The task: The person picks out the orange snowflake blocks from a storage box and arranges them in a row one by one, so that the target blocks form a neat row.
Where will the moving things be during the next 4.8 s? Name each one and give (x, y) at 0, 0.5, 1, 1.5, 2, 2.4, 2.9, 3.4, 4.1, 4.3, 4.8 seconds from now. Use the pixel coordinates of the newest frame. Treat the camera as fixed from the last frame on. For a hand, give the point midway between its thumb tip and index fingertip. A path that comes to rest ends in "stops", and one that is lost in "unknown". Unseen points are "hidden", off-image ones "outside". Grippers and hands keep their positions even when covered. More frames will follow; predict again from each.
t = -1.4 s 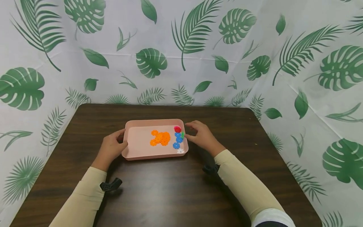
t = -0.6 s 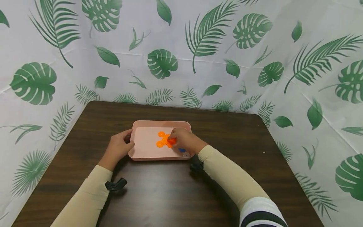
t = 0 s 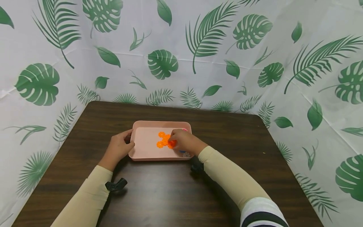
orange snowflake block: (170, 142) (168, 140) (171, 139) (185, 134) (197, 131) (207, 133) (213, 139) stops
right hand: (172, 146) (173, 147) (175, 144) (187, 136) (198, 132) (209, 134) (214, 139) (214, 140) (212, 133) (207, 130) (192, 127)

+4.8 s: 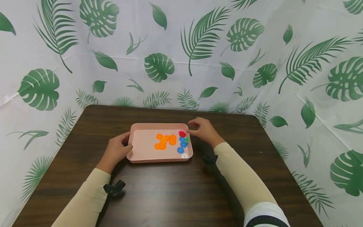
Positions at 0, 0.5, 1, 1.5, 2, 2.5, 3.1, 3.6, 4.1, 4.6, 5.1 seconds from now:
orange snowflake block: hidden hidden hidden (166, 138) (166, 139) (166, 140) (166, 138) (168, 136) (178, 131) (196, 128) (213, 132)
right hand: (190, 128) (178, 131) (170, 135) (165, 140) (165, 141) (164, 142) (165, 141) (169, 138) (180, 132) (199, 130) (215, 133)

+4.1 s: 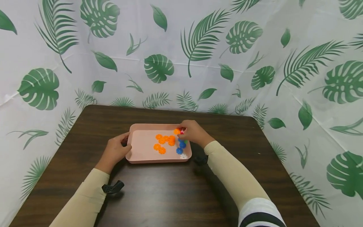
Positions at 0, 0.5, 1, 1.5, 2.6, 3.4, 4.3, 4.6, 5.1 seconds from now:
orange snowflake block: (177, 132) (196, 129) (212, 133) (216, 140) (215, 141) hidden (215, 141) stops
right hand: (179, 133) (198, 130) (213, 134) (218, 140) (216, 136) (193, 126) (167, 134) (164, 139) (163, 141)

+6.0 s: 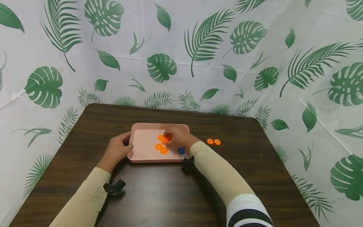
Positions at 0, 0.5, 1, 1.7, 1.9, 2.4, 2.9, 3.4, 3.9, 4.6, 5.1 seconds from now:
orange snowflake block: (165, 139) (175, 132) (191, 128) (217, 130) (222, 135) (224, 141) stops
right hand: (166, 140) (176, 134) (193, 129) (218, 132) (223, 136) (226, 141) (226, 143) (225, 136) (208, 126) (183, 131) (175, 141)

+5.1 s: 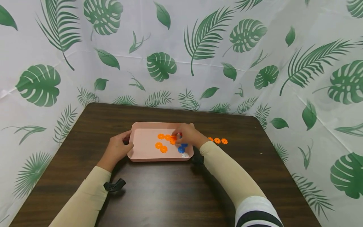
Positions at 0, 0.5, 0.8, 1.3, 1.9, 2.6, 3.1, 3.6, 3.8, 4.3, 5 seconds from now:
orange snowflake block: (173, 141) (173, 141) (174, 140) (180, 135) (201, 125) (223, 128) (230, 134) (231, 140) stops
right hand: (175, 140) (174, 142) (174, 142) (182, 136) (203, 127) (225, 129) (231, 135) (233, 141) (233, 142) (234, 142) (224, 123)

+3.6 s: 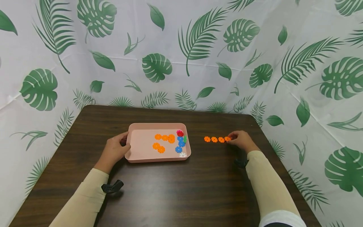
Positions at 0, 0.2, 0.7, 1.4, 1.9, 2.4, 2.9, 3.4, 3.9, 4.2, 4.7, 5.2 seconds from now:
orange snowflake block: (158, 137) (158, 137) (158, 137) (158, 137) (158, 137) (158, 137) (158, 137) (158, 137) (158, 137) (159, 137) (167, 131) (188, 123)
right hand: (230, 139) (230, 140) (230, 140) (220, 122) (198, 118) (176, 124) (162, 133) (160, 137) (160, 139) (161, 139) (168, 133) (189, 125)

